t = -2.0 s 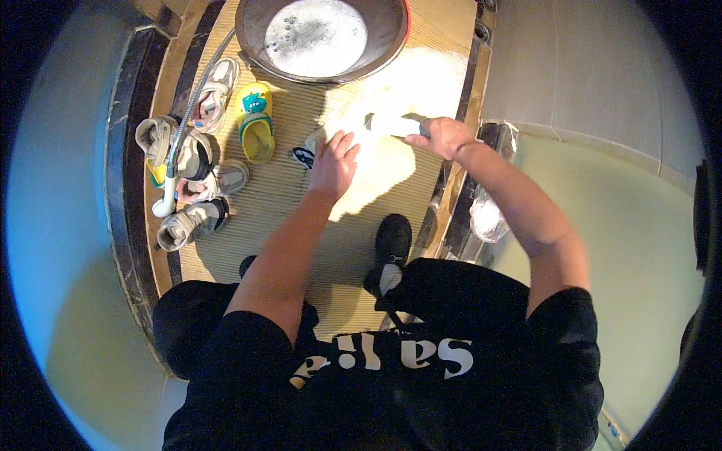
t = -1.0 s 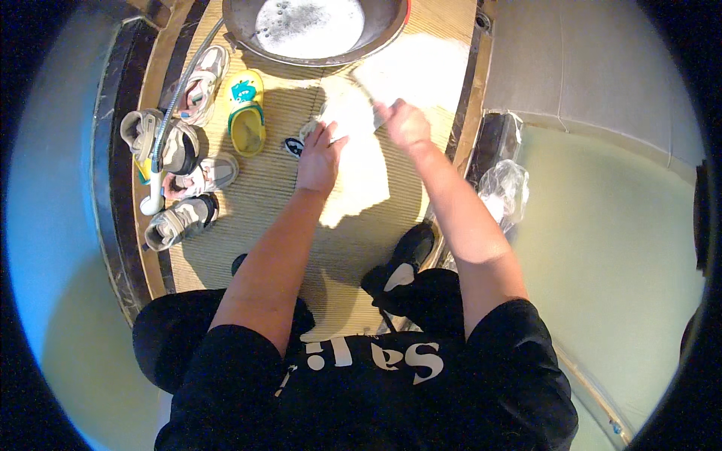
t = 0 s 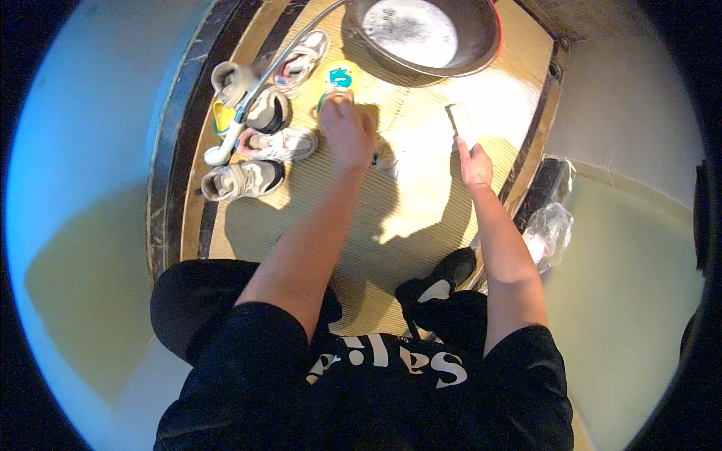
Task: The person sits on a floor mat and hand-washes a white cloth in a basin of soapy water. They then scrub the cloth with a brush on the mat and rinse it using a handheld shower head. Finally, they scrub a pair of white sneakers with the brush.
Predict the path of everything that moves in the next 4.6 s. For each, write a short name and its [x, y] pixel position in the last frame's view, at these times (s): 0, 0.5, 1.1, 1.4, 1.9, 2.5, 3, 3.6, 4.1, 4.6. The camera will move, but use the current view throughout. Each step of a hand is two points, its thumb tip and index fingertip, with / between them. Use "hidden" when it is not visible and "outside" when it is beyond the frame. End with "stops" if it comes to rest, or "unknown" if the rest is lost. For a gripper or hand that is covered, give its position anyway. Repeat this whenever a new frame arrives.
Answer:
white long-handled scrub brush: [464, 131] [474, 121] [524, 102] [511, 101] [505, 89] [451, 107] [357, 158] [454, 111] [478, 97] hidden
yellow clog with green strap: [337, 88] [364, 120] [450, 81] [418, 48] [419, 23] stops
white sneaker with black toe trim: [243, 179] [243, 179] [243, 179] [243, 179] [243, 179] [243, 179] [248, 186] [366, 139] [366, 118] [361, 96]
left hand: [364, 115]/[352, 98] [347, 130]/[342, 121] [423, 70]/[422, 62] [405, 53]/[395, 47] [407, 66]/[404, 56] [268, 174]/[269, 167] [239, 179]/[234, 183] [349, 115]/[343, 123] [370, 104]/[353, 105] [338, 93]/[337, 95]
right hand: [457, 139]/[468, 157] [468, 127]/[470, 148] [517, 98]/[504, 115] [503, 99]/[493, 119] [497, 90]/[487, 108] [434, 120]/[433, 123] [364, 175]/[380, 168] [460, 134]/[466, 133] [485, 130]/[496, 121] [426, 52]/[420, 44]

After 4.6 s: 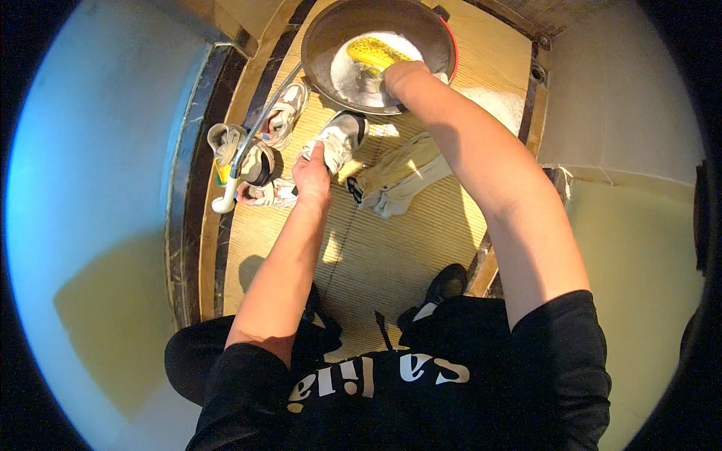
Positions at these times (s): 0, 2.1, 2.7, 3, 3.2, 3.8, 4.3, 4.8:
white long-handled scrub brush: hidden [475, 188] [486, 197] [469, 203] [460, 201] [471, 189] [464, 197] [478, 195]
white sneaker with black toe trim: [335, 142] [446, 204] [445, 203] [444, 202] [442, 202] [445, 203] [448, 206] [451, 209]
left hand: [319, 140]/[321, 141] [435, 223]/[438, 208] [434, 223]/[436, 211] [435, 227]/[437, 213] [433, 224]/[437, 210] stops
right hand: [397, 87]/[392, 79] [468, 201]/[480, 206] [482, 204]/[503, 209] [469, 212]/[490, 216] [464, 209]/[486, 213] [466, 202]/[482, 210] [464, 201]/[483, 210] [475, 203]/[483, 219]

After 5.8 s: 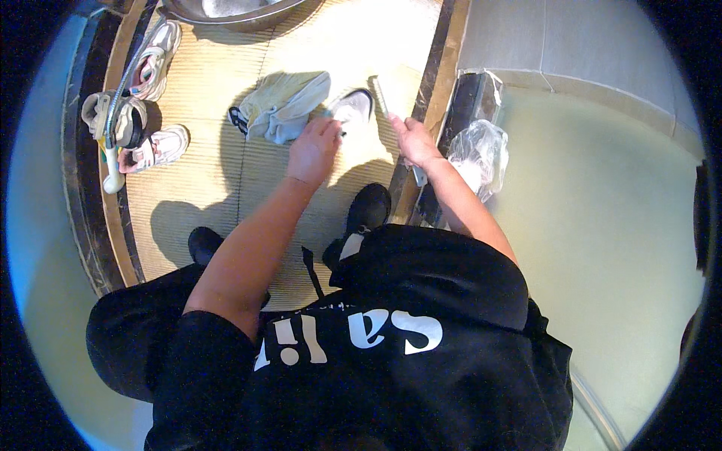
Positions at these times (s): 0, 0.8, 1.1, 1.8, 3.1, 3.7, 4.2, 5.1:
white long-handled scrub brush: [388, 108] [364, 135] [350, 148] [383, 105] [385, 99] [356, 144] stops
right hand: [386, 119]/[393, 139] [364, 138]/[366, 158] [353, 149]/[355, 170] [372, 122]/[383, 128] [379, 115]/[398, 133] [396, 143]/[397, 157] [470, 174]/[471, 171] [470, 183]/[475, 185]

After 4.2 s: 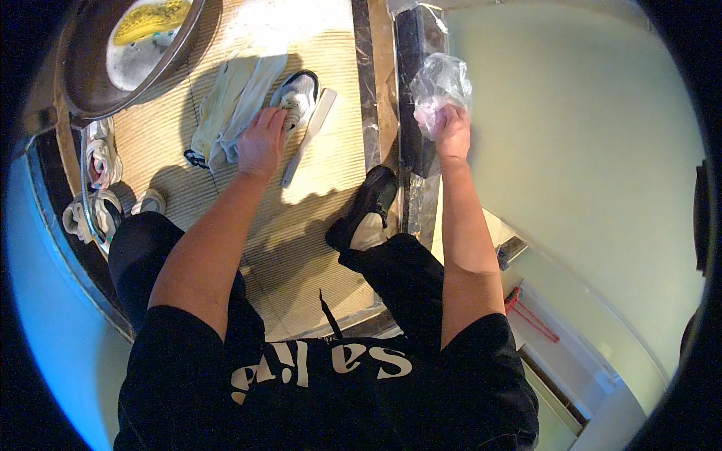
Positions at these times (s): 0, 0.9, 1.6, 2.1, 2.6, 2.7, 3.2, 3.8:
white long-handled scrub brush: [311, 131] [311, 131] [311, 131] [311, 131] [311, 131] [311, 131] [335, 119] [318, 143]
right hand: [444, 113]/[445, 108] [447, 122]/[453, 121] [455, 116]/[457, 114] [310, 104]/[305, 91] [316, 126]/[313, 109] [322, 138]/[329, 130] [330, 122]/[338, 121] [309, 163]/[321, 163]

